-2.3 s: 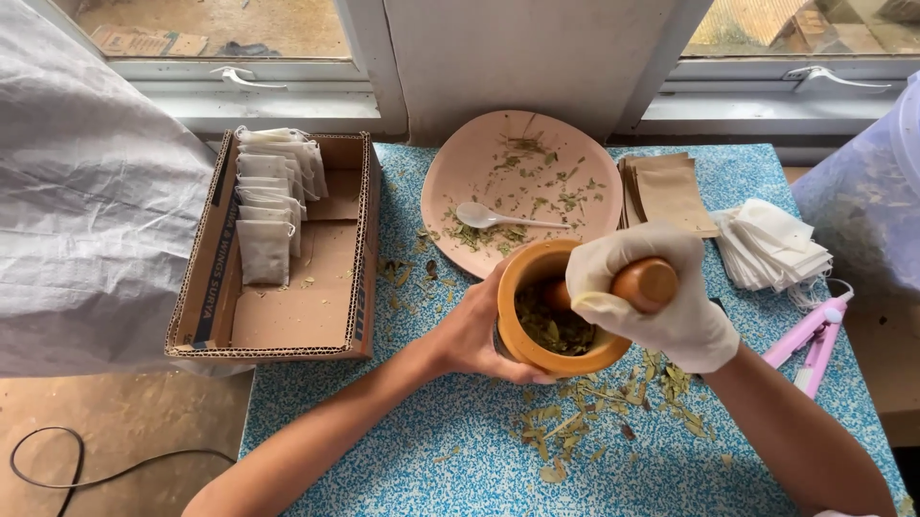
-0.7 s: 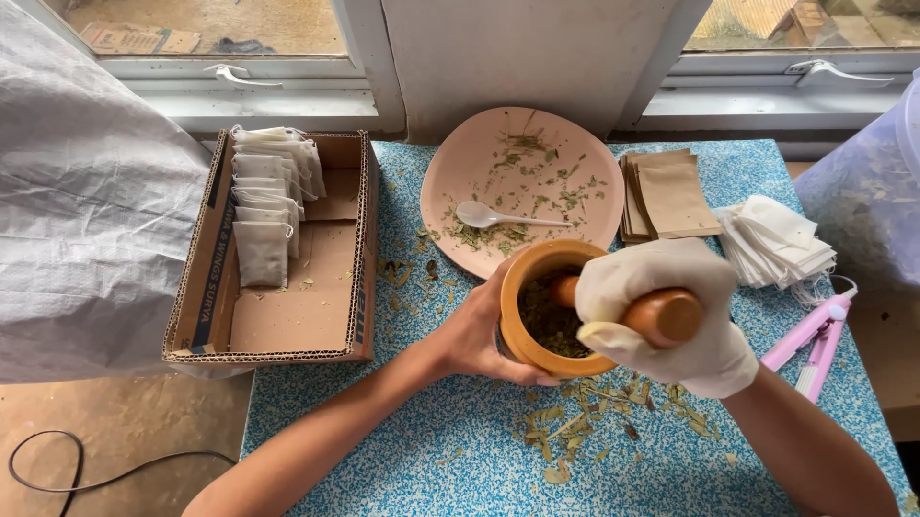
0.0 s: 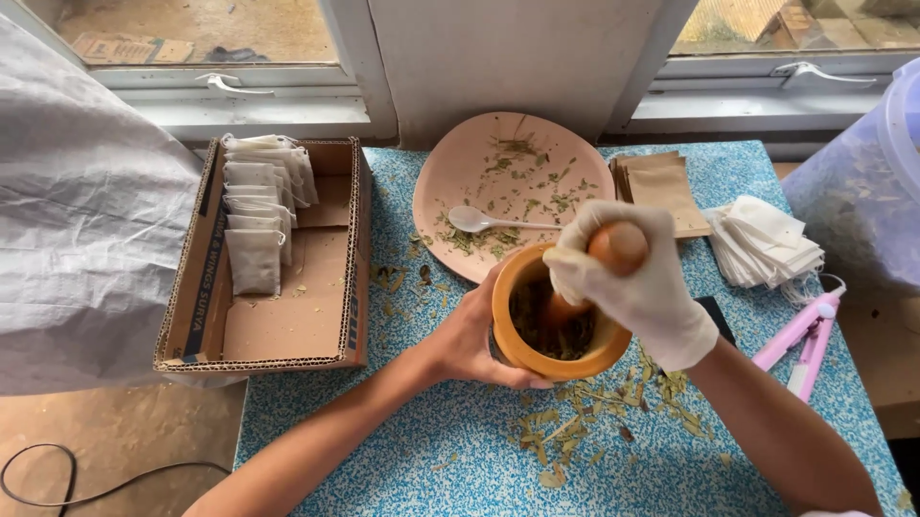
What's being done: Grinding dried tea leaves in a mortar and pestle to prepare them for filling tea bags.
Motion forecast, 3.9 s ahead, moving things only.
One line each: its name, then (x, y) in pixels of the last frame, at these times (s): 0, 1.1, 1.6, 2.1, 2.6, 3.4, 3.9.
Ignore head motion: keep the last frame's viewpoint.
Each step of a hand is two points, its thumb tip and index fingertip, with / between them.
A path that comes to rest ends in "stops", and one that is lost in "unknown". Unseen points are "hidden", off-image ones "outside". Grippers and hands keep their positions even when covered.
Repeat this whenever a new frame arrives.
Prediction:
wooden pestle: (599, 267) (591, 280) (582, 292) (579, 281) (582, 305) (595, 275) (594, 306)
right hand: (533, 263)/(563, 285) (532, 279)/(562, 299) (517, 292)/(541, 302) (519, 299)/(547, 303) (521, 340)/(551, 340) (544, 271)/(570, 283) (531, 322)/(558, 323)

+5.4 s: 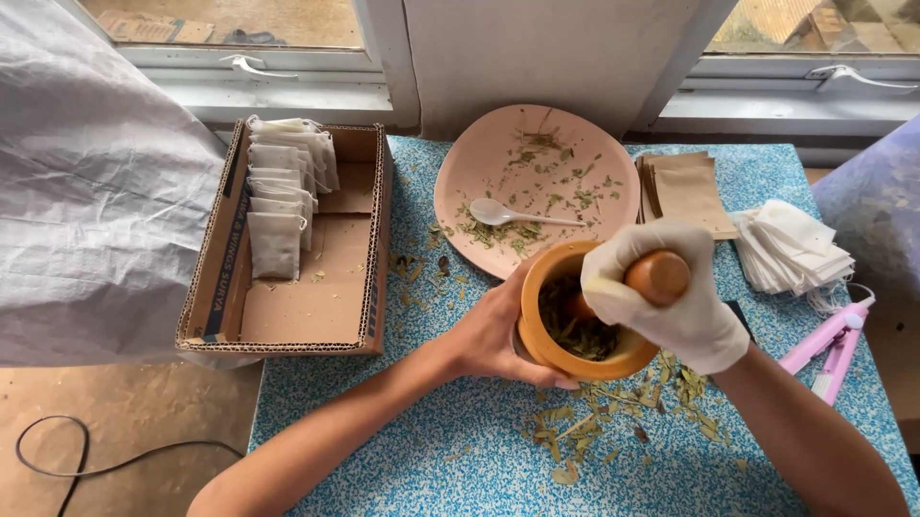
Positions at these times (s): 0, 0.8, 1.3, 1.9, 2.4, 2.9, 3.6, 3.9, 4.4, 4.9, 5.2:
wooden pestle: (632, 287) (644, 287) (628, 333) (628, 322) (630, 314) (625, 291) (643, 302) (630, 338) (675, 299) (614, 355) (627, 300)
right hand: (573, 299)/(600, 313) (577, 286)/(605, 299) (560, 348)/(589, 360) (559, 332)/(593, 342) (565, 326)/(596, 340) (568, 305)/(594, 318) (579, 322)/(608, 336) (579, 381)/(606, 367) (626, 318)/(644, 326) (548, 378)/(586, 380) (570, 326)/(595, 328)

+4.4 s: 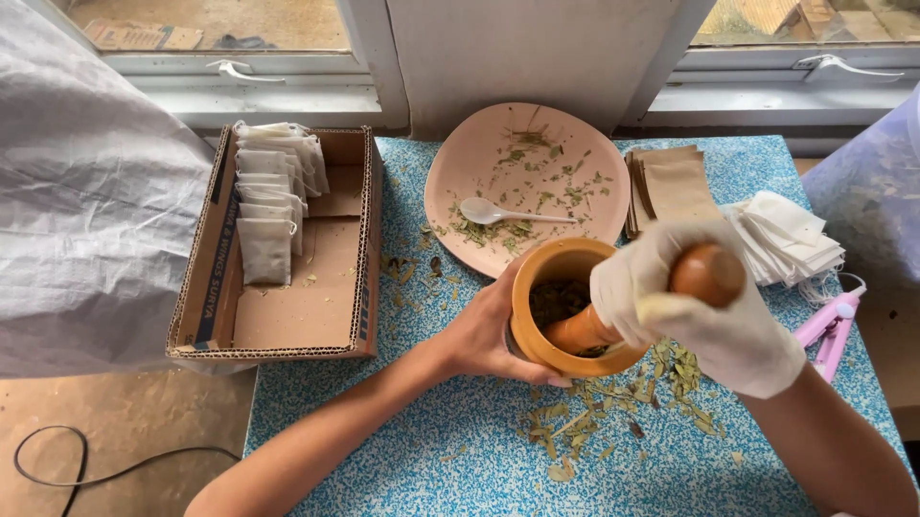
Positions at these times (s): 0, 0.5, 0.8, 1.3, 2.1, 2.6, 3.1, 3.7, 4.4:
wooden pestle: (661, 294) (604, 351) (616, 296) (608, 324) (624, 277) (619, 345) (625, 296) (629, 287) (636, 283)
left hand: (566, 380)/(557, 235) (559, 380)/(553, 238) (569, 382)/(560, 236) (566, 381)/(559, 237) (566, 382)/(560, 233) (567, 387)/(559, 237) (567, 389)/(559, 236) (567, 391)/(563, 240) (552, 401)/(508, 267)
right hand: (613, 315)/(633, 322) (539, 377)/(578, 378) (560, 323)/(586, 325) (545, 362)/(577, 352) (578, 274)/(599, 284) (549, 340)/(590, 366) (560, 300)/(590, 316) (577, 299)/(598, 311) (568, 287)/(595, 299)

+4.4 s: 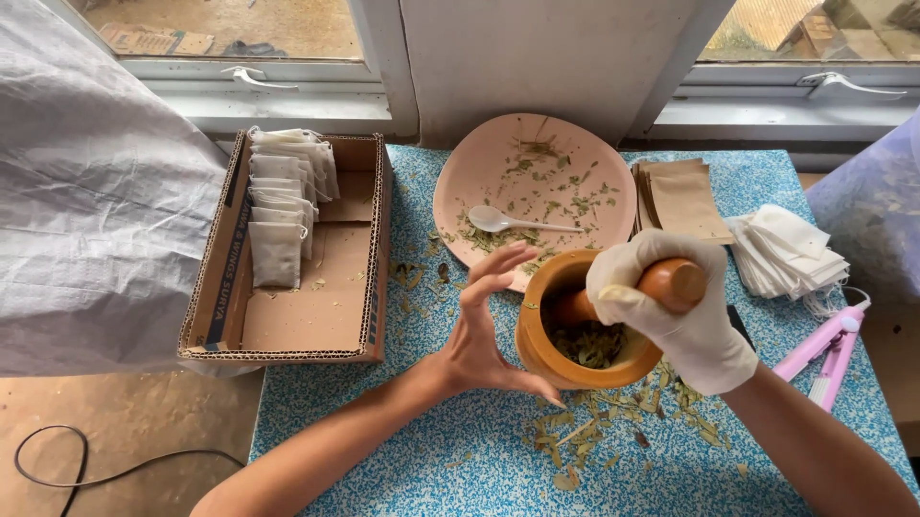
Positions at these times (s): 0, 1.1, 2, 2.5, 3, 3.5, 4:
wooden pestle: (645, 293) (651, 310) (626, 318) (630, 305) (653, 336) (656, 335) (640, 312)
left hand: (558, 408)/(518, 274) (574, 397)/(557, 254) (579, 395)/(559, 251) (573, 396)/(559, 252) (570, 396)/(569, 262) stops
right hand: (578, 295)/(604, 308) (593, 322)/(615, 330) (568, 329)/(591, 334) (578, 309)/(597, 320) (599, 347)/(620, 354) (584, 349)/(615, 360) (583, 322)/(609, 337)

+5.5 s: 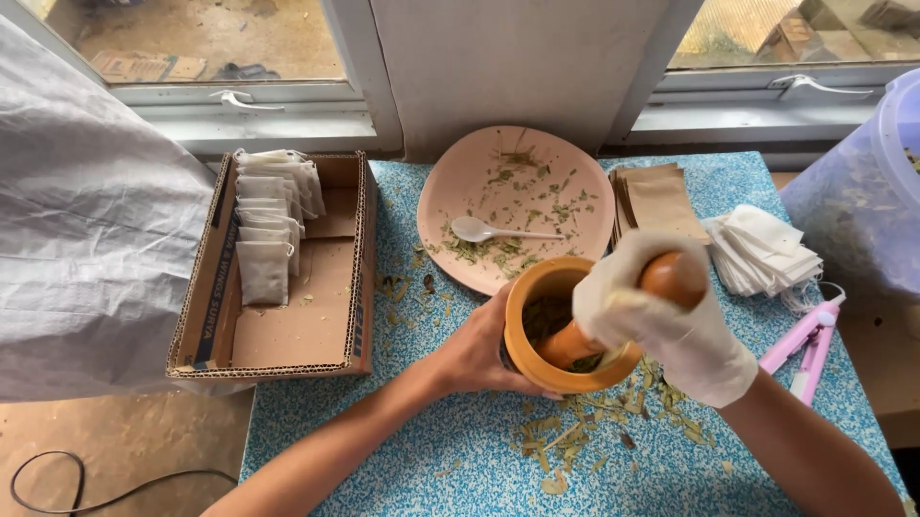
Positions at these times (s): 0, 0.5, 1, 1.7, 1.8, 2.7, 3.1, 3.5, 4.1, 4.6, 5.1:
wooden pestle: (641, 302) (602, 345) (599, 304) (594, 352) (651, 357) (623, 321) (660, 340) (611, 319) (604, 343) (653, 331) (638, 340)
right hand: (582, 302)/(605, 316) (533, 356)/(570, 374) (534, 314)/(559, 324) (532, 369)/(564, 368) (576, 376)/(608, 385) (563, 340)/(588, 352) (601, 343)/(620, 364) (542, 314)/(559, 335) (540, 340)/(577, 372) (603, 329)/(623, 349) (581, 347)/(609, 362)

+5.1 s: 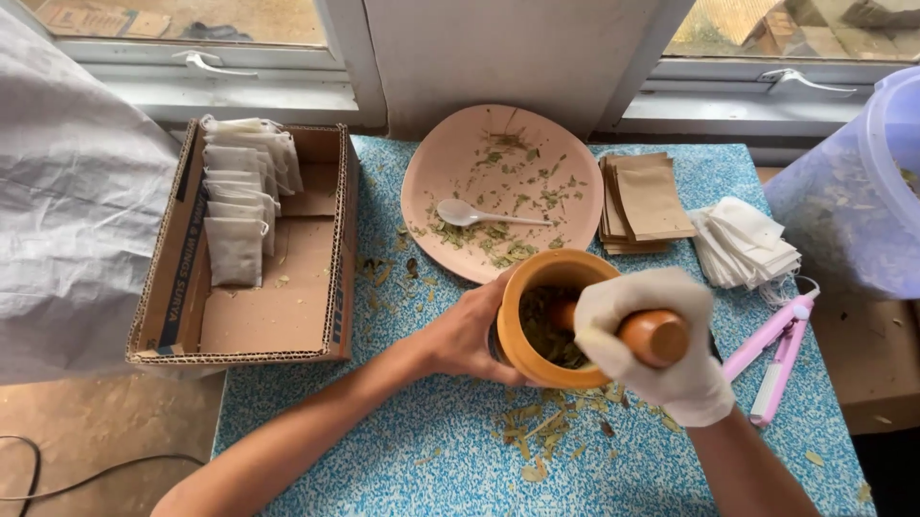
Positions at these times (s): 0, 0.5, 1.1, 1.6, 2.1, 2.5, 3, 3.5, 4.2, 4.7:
wooden pestle: (630, 330) (629, 319) (617, 314) (610, 305) (649, 346) (658, 325) (621, 318) (614, 336) (621, 323) (666, 326)
right hand: (571, 337)/(600, 352) (562, 321)/(596, 341) (558, 319)/(592, 336) (549, 314)/(580, 318) (569, 340)/(594, 357) (599, 304)/(625, 328) (554, 320)/(583, 332) (555, 336)/(577, 345) (557, 325)/(587, 342) (605, 321)/(628, 332)

